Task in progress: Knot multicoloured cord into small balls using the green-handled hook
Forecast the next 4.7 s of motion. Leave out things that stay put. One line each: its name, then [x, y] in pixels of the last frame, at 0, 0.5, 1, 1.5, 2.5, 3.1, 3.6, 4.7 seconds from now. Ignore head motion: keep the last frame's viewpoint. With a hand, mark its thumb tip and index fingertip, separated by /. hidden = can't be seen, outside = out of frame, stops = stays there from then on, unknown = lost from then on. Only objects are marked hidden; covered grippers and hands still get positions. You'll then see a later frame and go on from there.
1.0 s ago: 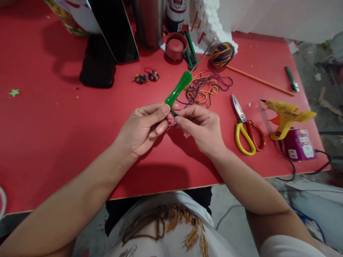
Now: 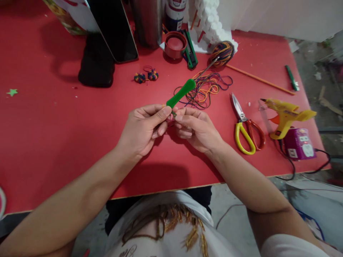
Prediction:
green-handled hook: [189, 86] [191, 86] [183, 77] [181, 78] [177, 76] [173, 77] [170, 74] [178, 78]
left hand: [174, 109]/[175, 114] [176, 108]/[174, 115] [173, 103]/[171, 111] [177, 104]/[174, 111] [178, 108]/[179, 108] [177, 105]/[178, 110] [174, 104]/[173, 106] [179, 108]/[177, 109]

